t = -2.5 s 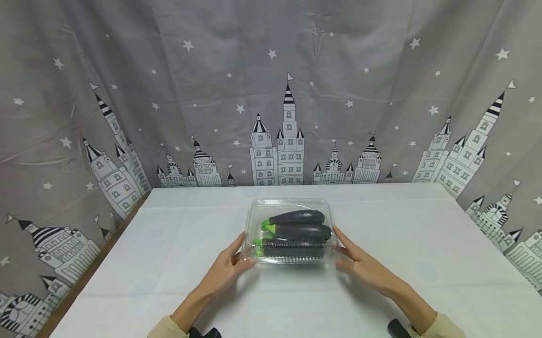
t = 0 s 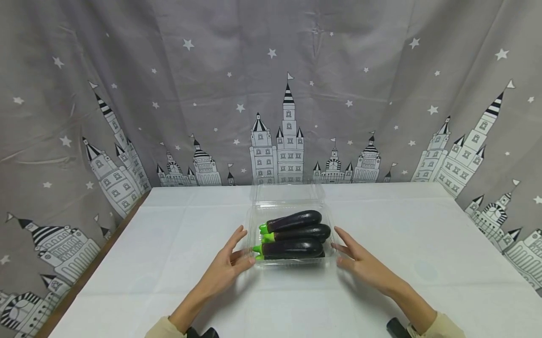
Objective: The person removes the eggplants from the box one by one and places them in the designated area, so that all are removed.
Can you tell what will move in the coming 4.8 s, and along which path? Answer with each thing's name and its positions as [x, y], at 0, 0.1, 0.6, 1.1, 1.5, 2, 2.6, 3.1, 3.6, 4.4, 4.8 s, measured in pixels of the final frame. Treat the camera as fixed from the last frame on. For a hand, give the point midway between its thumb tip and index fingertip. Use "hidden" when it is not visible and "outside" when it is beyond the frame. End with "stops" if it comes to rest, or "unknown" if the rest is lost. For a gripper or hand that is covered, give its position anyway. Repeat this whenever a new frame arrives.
right hand: [325, 240] [325, 240] [323, 241] [323, 240] [324, 229] [305, 210] [291, 211] [286, 213] stops

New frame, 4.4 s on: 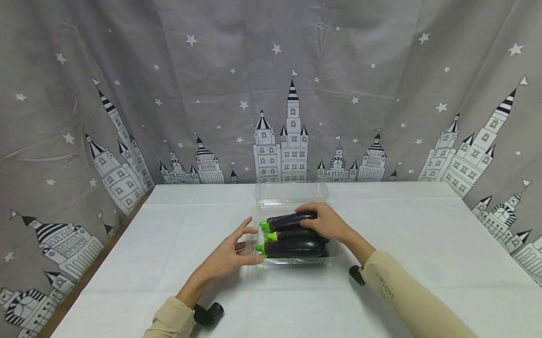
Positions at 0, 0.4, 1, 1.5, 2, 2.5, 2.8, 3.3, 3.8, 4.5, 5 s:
dark purple eggplant: [296, 221] [295, 219] [300, 210] [304, 207] [305, 207] [310, 201] [314, 201] [322, 206] [324, 206] [330, 208] [332, 209]
right hand: [288, 216] [288, 215] [292, 210] [295, 206] [295, 207] [301, 200] [303, 203] [307, 206] [313, 203] [317, 203] [318, 206]

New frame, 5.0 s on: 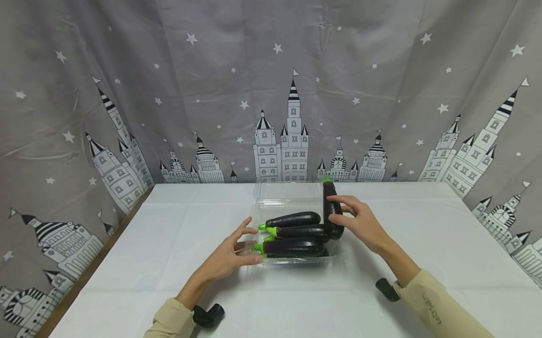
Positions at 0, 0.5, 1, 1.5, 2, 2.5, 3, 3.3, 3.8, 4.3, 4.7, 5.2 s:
dark purple eggplant: [333, 209] [333, 210] [344, 213] [349, 225] [352, 234] stops
right hand: [319, 206] [323, 208] [335, 209] [336, 222] [336, 231] [334, 234] [334, 234] [333, 234] [333, 232] [333, 231] [335, 230] [335, 224]

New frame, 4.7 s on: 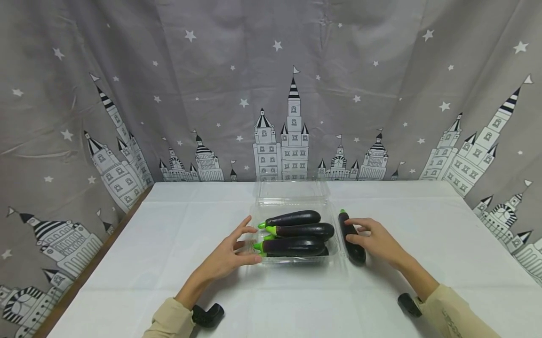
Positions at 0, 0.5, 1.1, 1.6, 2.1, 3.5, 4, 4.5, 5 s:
dark purple eggplant with lime cap: [302, 230] [302, 230] [302, 230] [302, 230] [302, 230] [298, 225] [299, 223] [302, 214] [307, 210]
right hand: [335, 229] [335, 224] [324, 223] [306, 224] [290, 222] [289, 223] [290, 221] [294, 214] [295, 214]

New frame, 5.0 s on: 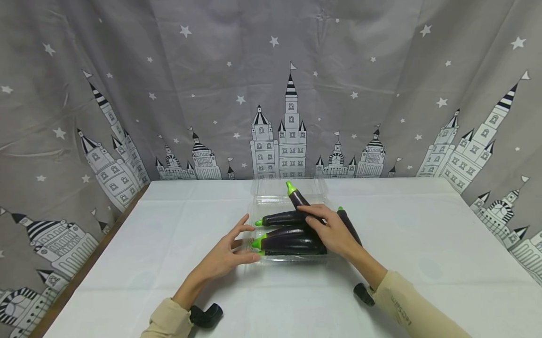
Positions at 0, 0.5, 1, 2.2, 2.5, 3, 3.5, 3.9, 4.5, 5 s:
dark purple eggplant with lime cap: [305, 207] [314, 204] [319, 205] [327, 211] [332, 215] [346, 218] [363, 222] [367, 228] [363, 234] [362, 234]
right hand: [292, 212] [298, 209] [301, 208] [312, 214] [317, 217] [331, 216] [346, 219] [350, 224] [345, 231] [344, 229]

